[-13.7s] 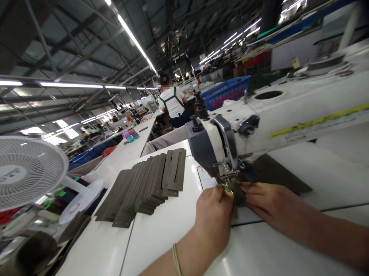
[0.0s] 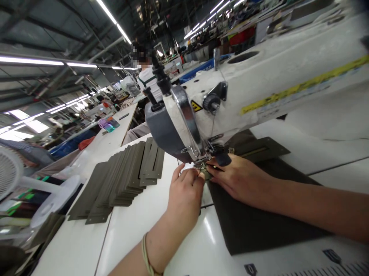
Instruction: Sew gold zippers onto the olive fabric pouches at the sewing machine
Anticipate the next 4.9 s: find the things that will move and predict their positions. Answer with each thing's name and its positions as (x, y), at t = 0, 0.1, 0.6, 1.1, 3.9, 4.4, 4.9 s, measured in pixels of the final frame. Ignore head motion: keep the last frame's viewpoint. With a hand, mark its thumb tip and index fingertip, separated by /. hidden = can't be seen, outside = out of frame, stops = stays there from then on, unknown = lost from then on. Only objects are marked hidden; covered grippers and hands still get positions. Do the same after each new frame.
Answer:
olive fabric pouch with gold zipper: (262, 195) (263, 196) (256, 190) (250, 188) (243, 221) (264, 210) (263, 210)
left hand: (202, 180)/(205, 180) (201, 180)/(205, 180) (199, 178)/(204, 178) (198, 177)/(201, 179) (216, 179)/(212, 181) (214, 235)/(218, 239) (205, 196)/(205, 196)
right hand: (213, 174)/(209, 176) (213, 173)/(209, 176) (211, 170)/(205, 174) (209, 169)/(204, 174) outside/(179, 269) (265, 180)/(248, 172) unknown

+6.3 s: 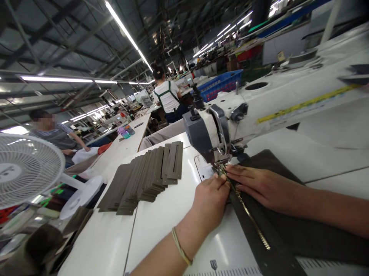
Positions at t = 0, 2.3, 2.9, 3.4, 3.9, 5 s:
olive fabric pouch with gold zipper: (277, 207) (266, 181) (259, 177) (253, 173) (253, 173) (256, 171)
left hand: (229, 188)/(231, 186) (227, 196)/(232, 190) (224, 191)/(228, 185) (221, 188)/(225, 185) (223, 186)/(227, 184) (220, 189)/(228, 185)

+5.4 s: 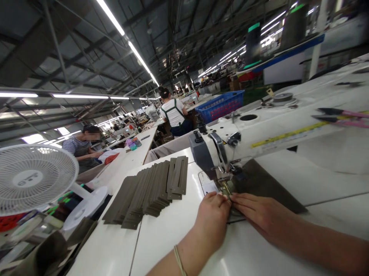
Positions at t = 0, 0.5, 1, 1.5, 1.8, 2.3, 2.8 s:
olive fabric pouch with gold zipper: (258, 189) (255, 185) (257, 182) (252, 180) (252, 180) (251, 179) (249, 178)
left hand: (227, 208)/(233, 205) (227, 208)/(230, 207) (226, 202)/(229, 204) (224, 202)/(228, 199) (225, 203)/(228, 203) (224, 197)/(227, 199) (224, 196)/(226, 197)
right hand: (251, 209)/(230, 206) (243, 202)/(229, 202) (246, 202)/(228, 200) (238, 194)/(225, 194) (244, 196)/(227, 196) (239, 188)/(228, 195) (238, 186)/(226, 191)

